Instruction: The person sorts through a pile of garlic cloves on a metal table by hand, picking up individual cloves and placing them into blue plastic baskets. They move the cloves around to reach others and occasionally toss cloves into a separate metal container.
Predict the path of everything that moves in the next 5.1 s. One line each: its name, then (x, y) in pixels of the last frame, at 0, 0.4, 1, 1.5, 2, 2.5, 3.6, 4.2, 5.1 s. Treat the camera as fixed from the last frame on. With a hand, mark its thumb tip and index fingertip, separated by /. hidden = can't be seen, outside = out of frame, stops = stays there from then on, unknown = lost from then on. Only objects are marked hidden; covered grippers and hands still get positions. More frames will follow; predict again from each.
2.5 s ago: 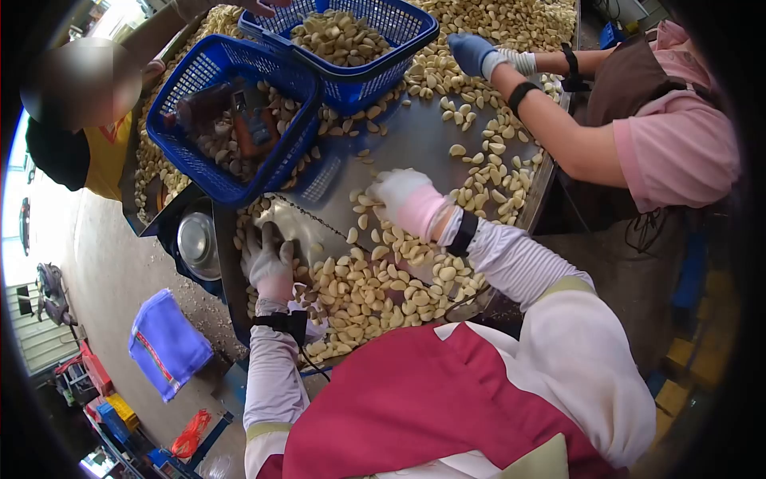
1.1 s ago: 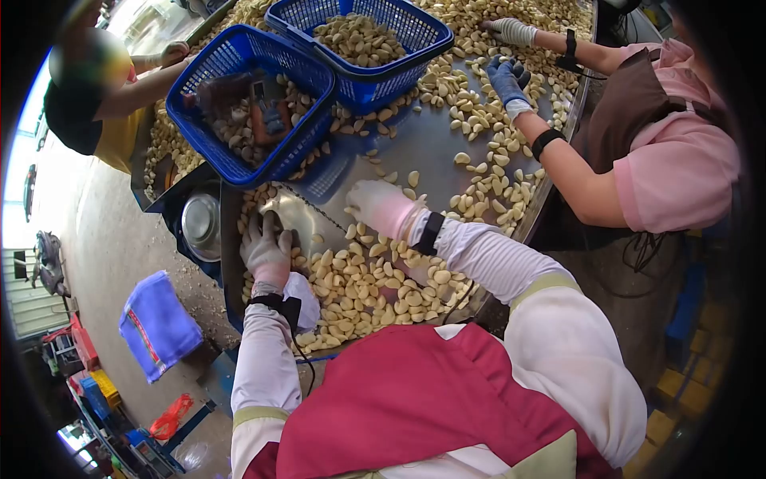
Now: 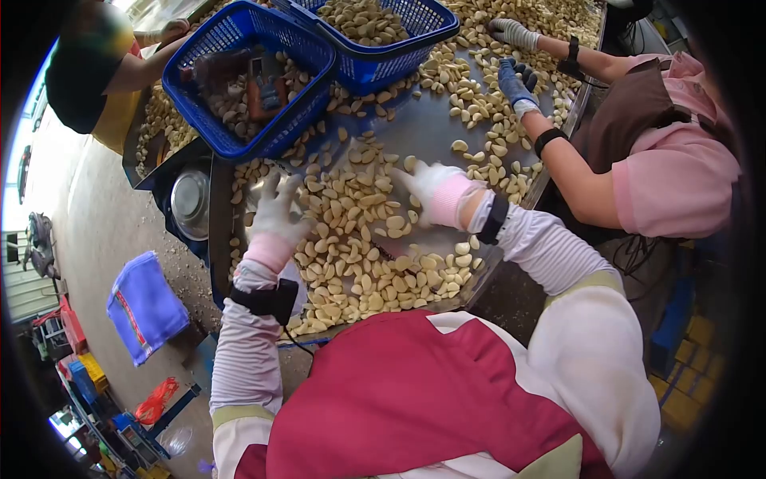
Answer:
pile of peeled garlic cloves: (357, 239) (338, 234) (334, 215) (364, 205) (364, 205) (364, 205) (364, 205) (364, 205) (399, 201)
left hand: (309, 223)/(297, 180) (289, 260)/(290, 275) (316, 231)/(307, 228) (298, 223)/(279, 191) stops
right hand: (429, 226)/(395, 180) (372, 307)/(344, 281) (367, 190)/(366, 191) (368, 108)/(367, 102) (386, 169)/(383, 161) (363, 192)/(359, 181) (380, 193)/(375, 189) (386, 162)/(381, 153) (397, 211)/(391, 200)

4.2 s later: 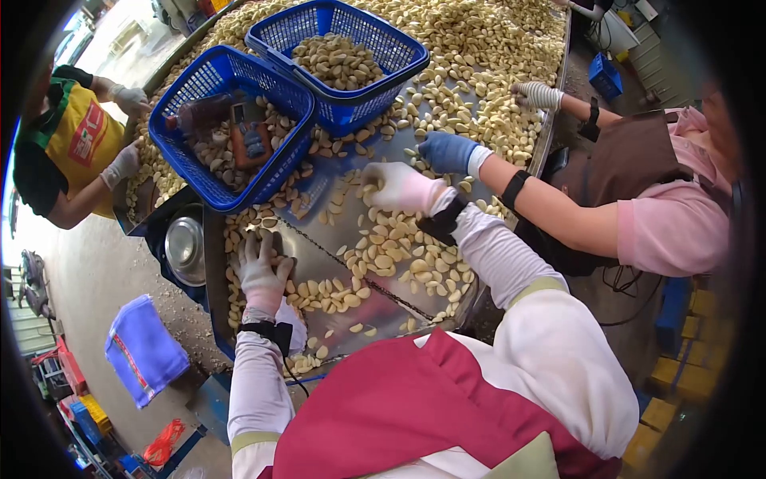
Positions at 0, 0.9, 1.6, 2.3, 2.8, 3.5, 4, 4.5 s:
pile of peeled garlic cloves: (389, 251) (386, 237) (409, 220) (409, 220) (409, 220) (409, 220) (386, 218) (332, 251)
right hand: (370, 201)/(364, 192) (385, 246)/(378, 236) (402, 260)/(387, 254) (424, 271)/(418, 270) (419, 292)/(413, 284) (369, 36)/(364, 22) (410, 238)/(401, 194) (348, 182)/(363, 140)

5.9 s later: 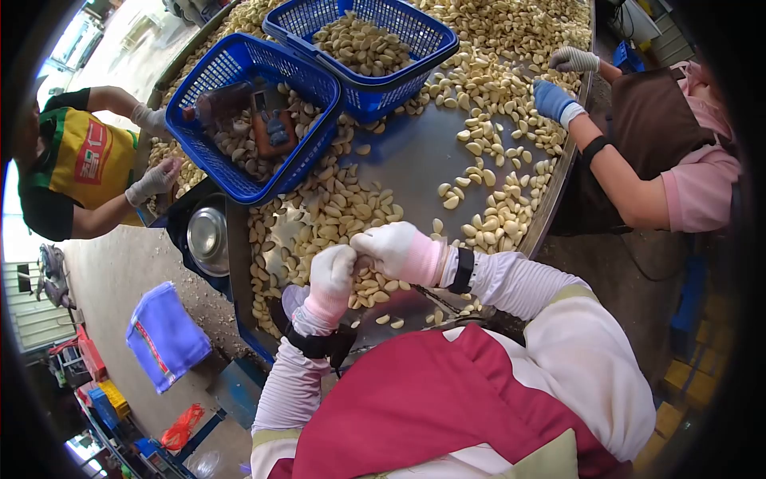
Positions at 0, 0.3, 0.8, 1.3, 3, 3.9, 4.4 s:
pile of peeled garlic cloves: (335, 222) (335, 222) (351, 272) (308, 326) (374, 298) (398, 308) (353, 260)
left hand: (352, 253)/(355, 266) (217, 280)/(232, 286) (323, 260)/(327, 243) (292, 291)/(307, 290) (348, 275)/(351, 266) (380, 348)/(374, 337) (311, 283)/(309, 276)
right hand: (366, 259)/(364, 251) (344, 275)/(331, 252) (392, 270)/(346, 226) (338, 319)/(292, 311) (353, 247)/(366, 230) (475, 319)/(473, 305) (429, 251)/(425, 244)

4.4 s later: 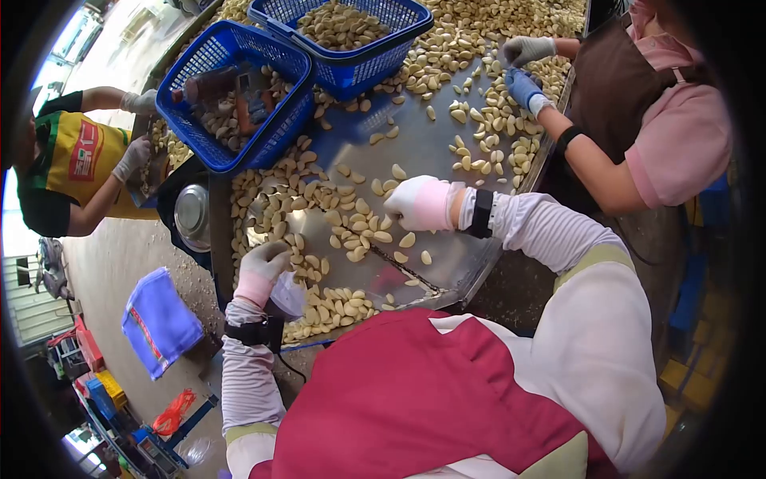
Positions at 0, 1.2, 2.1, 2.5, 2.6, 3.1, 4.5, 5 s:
pile of peeled garlic cloves: (329, 234) (313, 225) (314, 289) (275, 295) (278, 247) hidden hidden hidden
batch of peeled garlic cloves: hidden hidden hidden hidden hidden (454, 54) (398, 210) (398, 210)
left hand: (286, 255)/(286, 250) (306, 257)/(303, 224) (279, 280)/(288, 279) (281, 283)/(280, 277) (280, 270)/(277, 266) (319, 212)/(304, 183) (310, 207)/(301, 184) (310, 206)/(301, 182)
right hand: (402, 223)/(399, 217) (374, 249)/(334, 209) (366, 277)/(320, 249) (292, 281)/(273, 265) (322, 212)/(313, 202) (427, 76)/(435, 75) (414, 92)/(416, 88) (409, 132)/(403, 118)

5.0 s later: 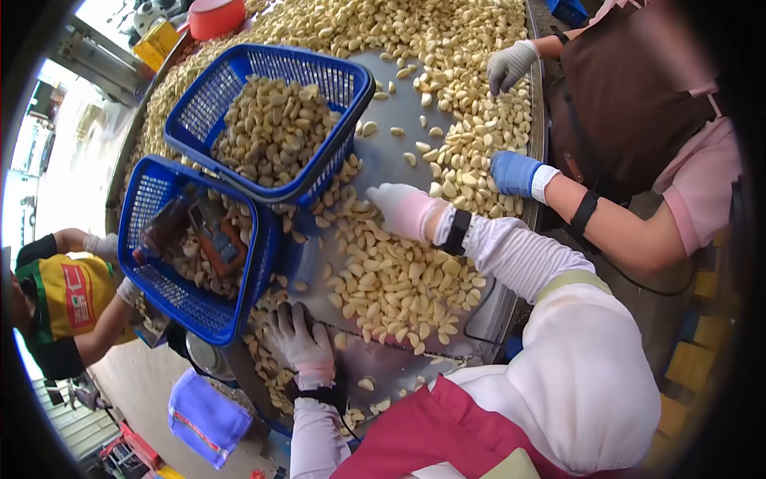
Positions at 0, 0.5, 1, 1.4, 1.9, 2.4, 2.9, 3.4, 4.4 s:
batch of peeled garlic cloves: (401, 281) (401, 281) (401, 281) (401, 281) (401, 281) (401, 281) (403, 258) (381, 290) (386, 298)
right hand: (387, 217)/(377, 201) (403, 242)/(398, 233) (370, 231)/(359, 225) (272, 225)/(257, 212) (357, 239)/(343, 226) (372, 260)/(364, 250) (444, 266)/(430, 251) (386, 268)/(380, 258) (428, 283)/(417, 277)

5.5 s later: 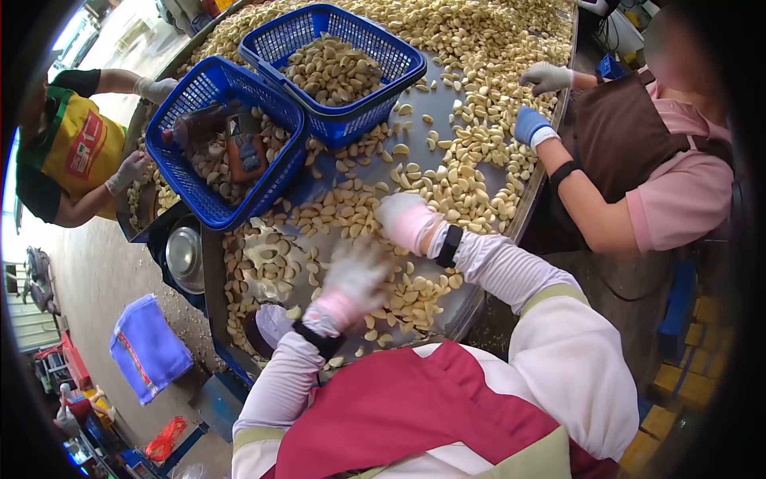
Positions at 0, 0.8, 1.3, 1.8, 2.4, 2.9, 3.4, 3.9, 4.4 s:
batch of peeled garlic cloves: (377, 245) (359, 222) (382, 240) (342, 241) stops
left hand: (380, 291)/(384, 261) (282, 270)/(271, 244) (283, 270)/(271, 244) (280, 271)/(270, 243) (279, 271)/(270, 244) (279, 270)/(270, 244) (279, 269)/(269, 244) (415, 332)/(436, 324) (294, 315)/(281, 316)
right hand: (390, 223)/(387, 218) (387, 220)/(376, 205) (419, 265)/(399, 215) (417, 138)/(412, 135) (407, 165)/(403, 155) (387, 181)/(381, 174) (422, 184)/(410, 157) (458, 274)/(446, 247) (408, 330)/(397, 315)

